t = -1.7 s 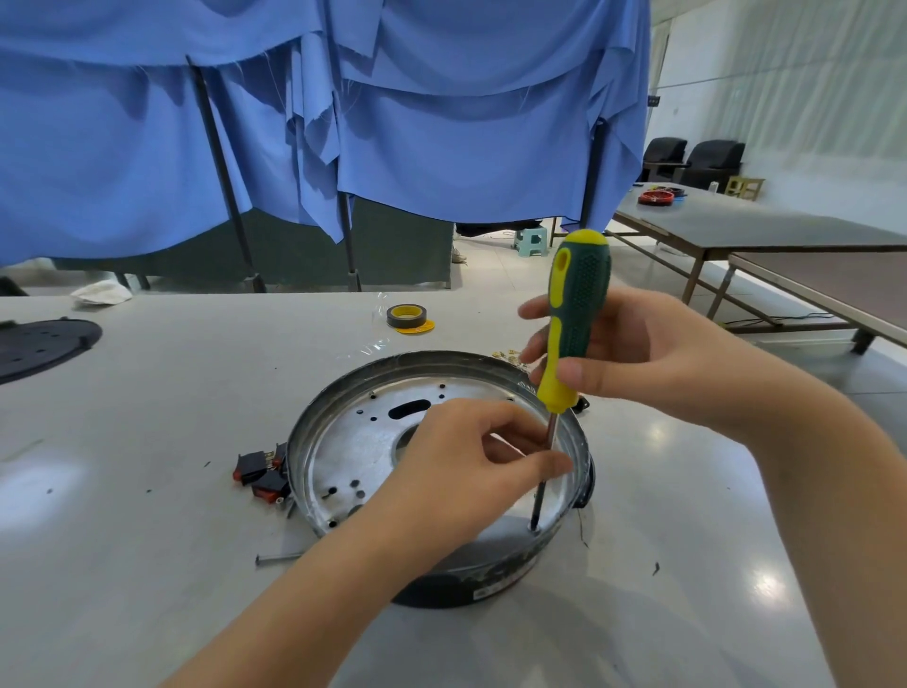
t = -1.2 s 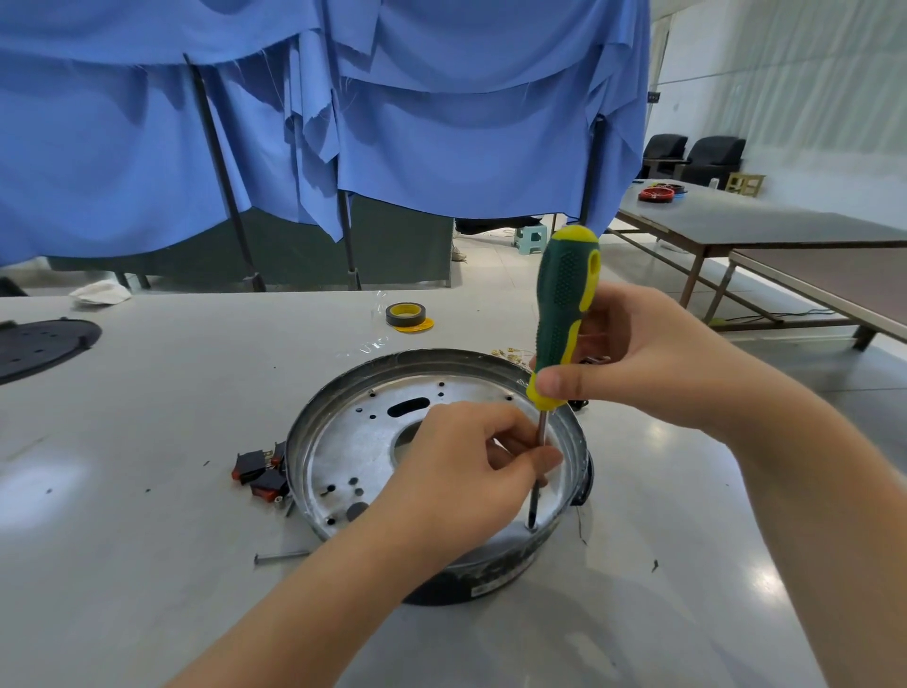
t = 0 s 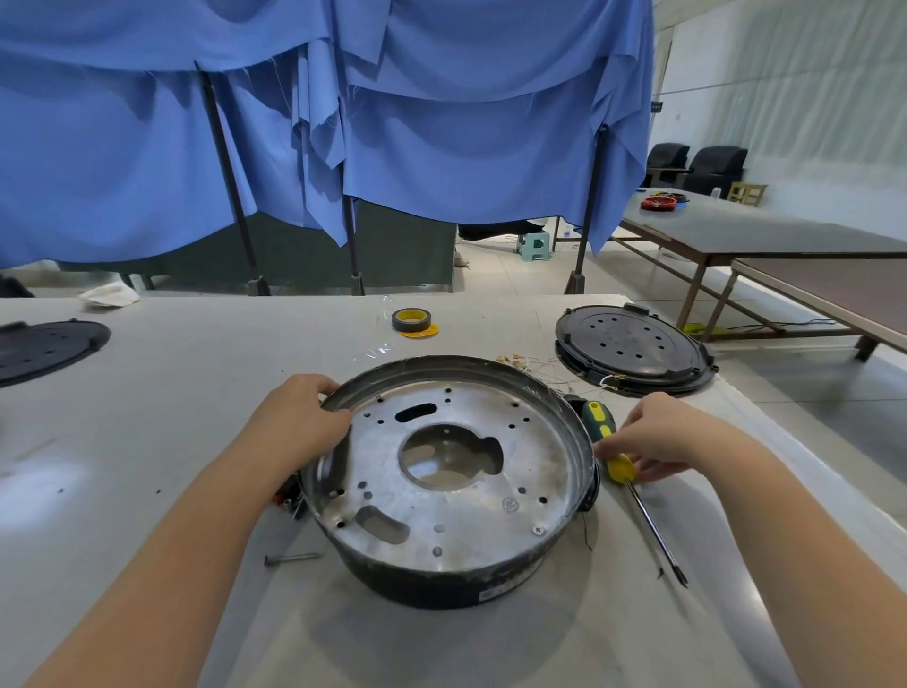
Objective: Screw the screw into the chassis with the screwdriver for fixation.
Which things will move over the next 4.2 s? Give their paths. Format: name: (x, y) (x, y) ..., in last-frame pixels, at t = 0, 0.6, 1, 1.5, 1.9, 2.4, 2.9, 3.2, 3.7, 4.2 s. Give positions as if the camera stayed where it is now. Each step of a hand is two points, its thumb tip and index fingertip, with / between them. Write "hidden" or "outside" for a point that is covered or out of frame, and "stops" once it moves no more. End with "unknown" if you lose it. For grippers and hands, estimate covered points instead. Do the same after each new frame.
round black chassis with metal plate: (448, 475) (458, 481) (477, 468) (473, 466) (469, 470) (468, 470) (450, 440) (442, 393) (494, 355) (487, 369)
small silver nut: hidden hidden hidden hidden hidden hidden (313, 477) (375, 442) (429, 313) (458, 304)
left hand: (346, 411)/(352, 400) (324, 428)/(339, 427) (333, 428)/(342, 436) (334, 398)/(323, 436) (284, 488)/(304, 485) (284, 492)/(308, 493) (311, 475)/(311, 473) (370, 447)/(369, 436) (426, 329)/(431, 311) (458, 309)/(466, 296)
right hand: (589, 451)/(619, 452) (565, 442)/(584, 442) (563, 396)/(570, 387) (462, 438)/(464, 435) (444, 613)/(464, 554) (431, 585)/(447, 552) (438, 483)/(475, 480) (448, 383)/(461, 369) (537, 264)/(535, 268) (549, 275)/(529, 279)

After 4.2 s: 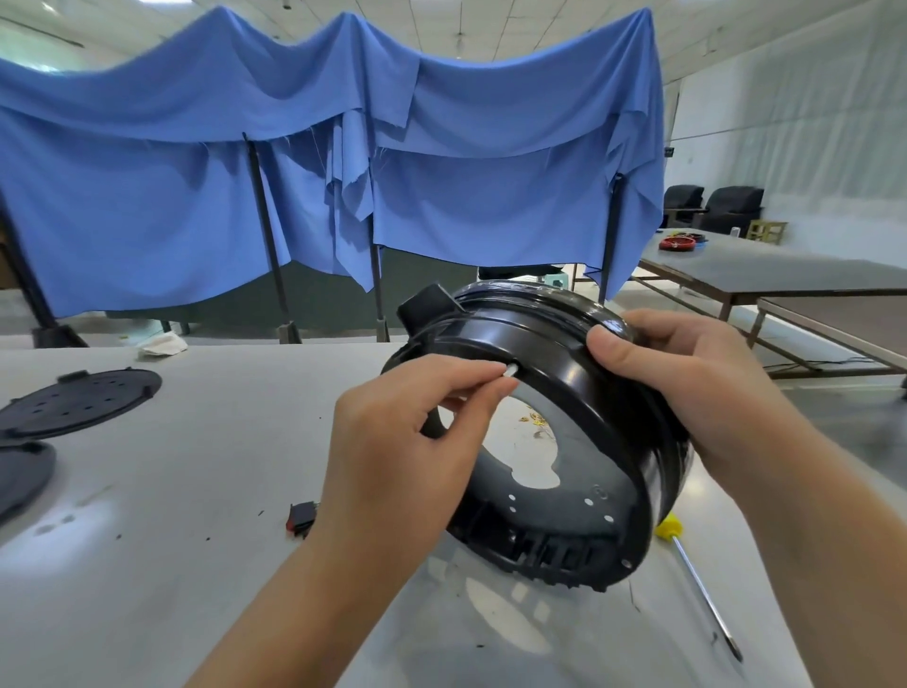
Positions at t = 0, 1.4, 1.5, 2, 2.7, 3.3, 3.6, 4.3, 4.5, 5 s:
round black chassis with metal plate: (541, 433) (547, 427) (542, 435) (535, 521) (544, 528) (514, 513) (522, 515) (517, 533) (519, 536) (514, 522)
small silver nut: (510, 370) (480, 403) hidden hidden hidden hidden hidden hidden hidden hidden
left hand: (511, 375)/(516, 362) (476, 400)/(463, 400) (472, 423)/(446, 401) (466, 582)/(493, 498) (464, 599)/(512, 550) (466, 582)/(502, 541) (486, 581)/(527, 544) (491, 647)/(505, 595) (490, 650)/(501, 610) (472, 644)/(482, 614)
right hand: (592, 341)/(570, 342) (557, 356)/(558, 359) (554, 376)/(557, 374) (518, 592)/(526, 556) outside outside/(449, 655) outside/(480, 655) outside outside/(556, 659) outside/(564, 670)

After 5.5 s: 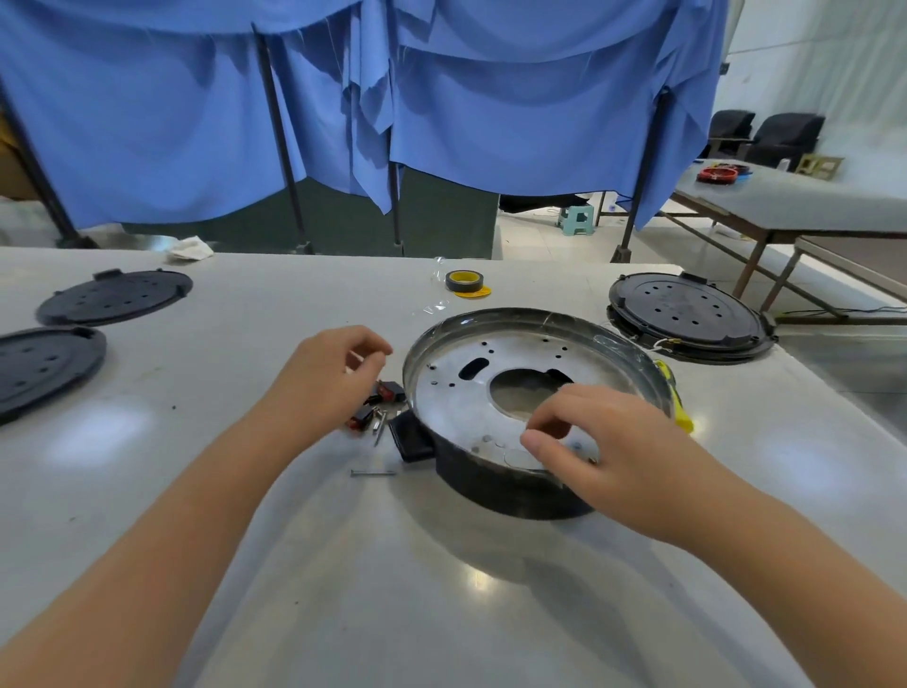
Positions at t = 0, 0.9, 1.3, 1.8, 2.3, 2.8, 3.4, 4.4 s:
green and yellow screwdriver: (685, 424) (685, 424) (685, 424) (685, 424) (685, 424) (685, 424) (681, 437) (650, 316)
long silver screw: hidden (393, 400) (518, 402) (511, 416) (502, 453) (500, 468) hidden (498, 466)
left hand: (381, 353)/(395, 358) (387, 373)/(392, 388) (511, 407)/(517, 394) (476, 416)/(496, 424) (469, 416)/(491, 434) (483, 418)/(499, 436) (516, 463)/(498, 453) (489, 449)/(519, 461)
right hand: (527, 433)/(526, 441) (543, 426)/(529, 451) (534, 409)/(517, 383) (522, 399)/(511, 393) (504, 440)/(496, 437) (590, 357)/(592, 358) (645, 392)/(680, 412) (642, 261)/(638, 249)

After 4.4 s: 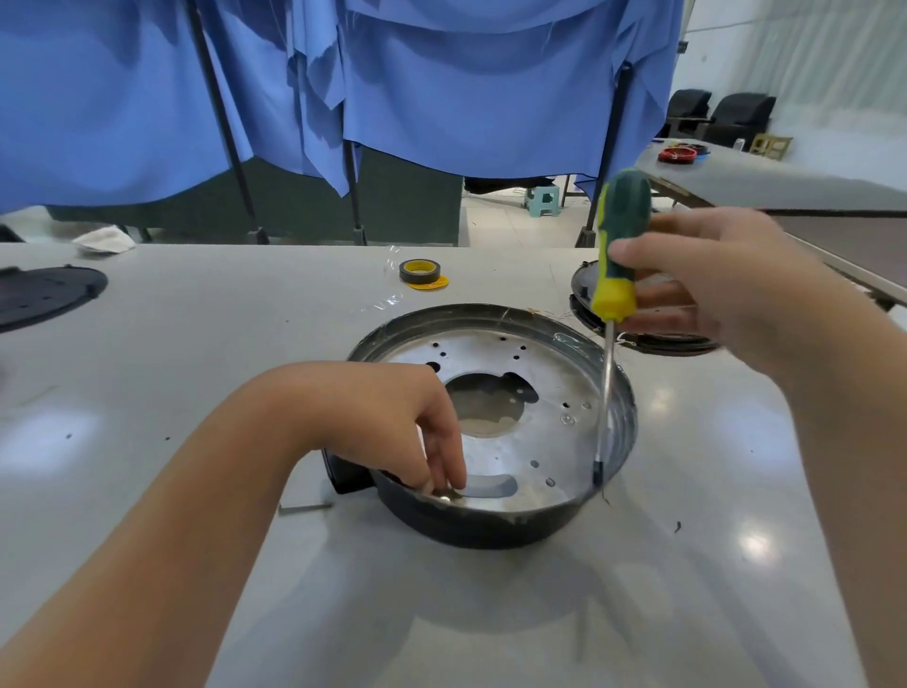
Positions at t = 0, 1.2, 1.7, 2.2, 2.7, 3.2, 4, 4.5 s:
green and yellow screwdriver: (611, 319) (461, 333) (452, 331) (482, 337) (468, 335) (474, 334) (460, 334) (452, 335)
left hand: (435, 476)/(468, 490) (450, 482)/(470, 482) (444, 403)/(475, 410) (494, 429)/(493, 351) (467, 375)/(498, 312) (491, 391)/(491, 317) (505, 384)/(486, 318) (458, 368)/(494, 292)
right hand: (602, 254)/(598, 240) (466, 290)/(454, 249) (445, 328)/(462, 252) (408, 335)/(474, 284) (486, 295)/(451, 223) (425, 316)/(479, 240) (393, 279)/(465, 181) (443, 260)/(428, 165)

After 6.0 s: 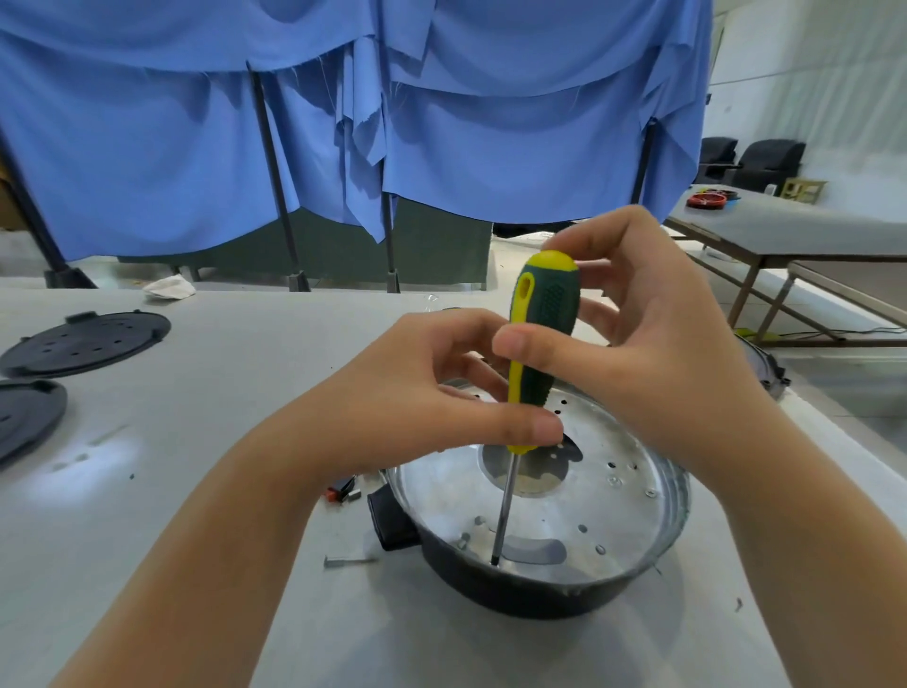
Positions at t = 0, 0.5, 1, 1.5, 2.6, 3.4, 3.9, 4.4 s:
left hand: (558, 435)/(555, 364) (535, 404)/(557, 358) (529, 416)/(547, 350) (517, 405)/(537, 342) (520, 400)/(522, 340) (518, 407)/(537, 349) (552, 435)/(534, 376) (505, 475)/(530, 382)
right hand: (492, 342)/(543, 259) (531, 314)/(503, 238) (531, 312)/(503, 242) (527, 311)/(496, 234) (545, 297)/(523, 199) (527, 313)/(498, 239) (544, 300)/(502, 243) (535, 319)/(511, 259)

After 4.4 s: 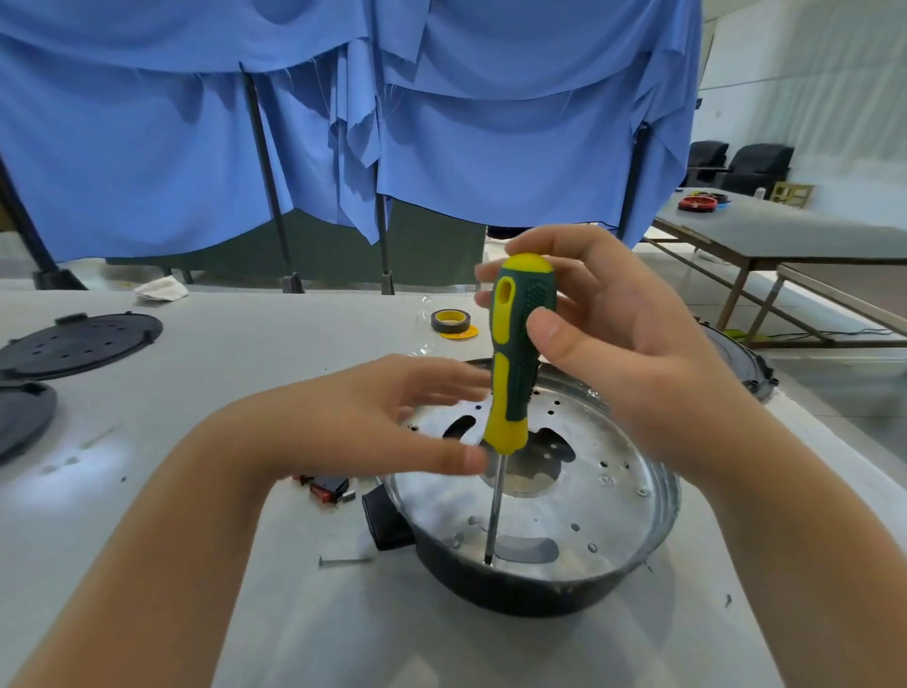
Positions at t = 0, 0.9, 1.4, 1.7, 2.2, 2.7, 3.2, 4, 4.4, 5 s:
green and yellow screwdriver: (509, 413) (484, 417) (512, 430) (513, 435) (501, 425) (487, 422) (560, 429) (717, 497) (703, 535) (703, 535)
round black chassis with metal plate: (526, 481) (526, 481) (526, 481) (526, 481) (526, 481) (526, 481) (525, 485) (513, 471) (511, 467) (546, 474)
left hand: (498, 474)/(523, 382) (461, 549)/(458, 462) (463, 554)/(462, 451) (464, 551)/(462, 447) (465, 552)/(462, 445) (468, 551)/(462, 448) (497, 563)/(476, 447) (504, 475)/(464, 411) (377, 418)/(375, 400) (414, 443)/(424, 405)
right hand: (527, 320)/(503, 261) (480, 309)/(410, 244) (449, 298)/(560, 293) (454, 248)/(559, 291) (458, 221)/(516, 295) (483, 196)/(460, 296) (506, 278)/(526, 294) (628, 396)/(662, 420) (634, 401)/(660, 409) (475, 541)/(486, 533)

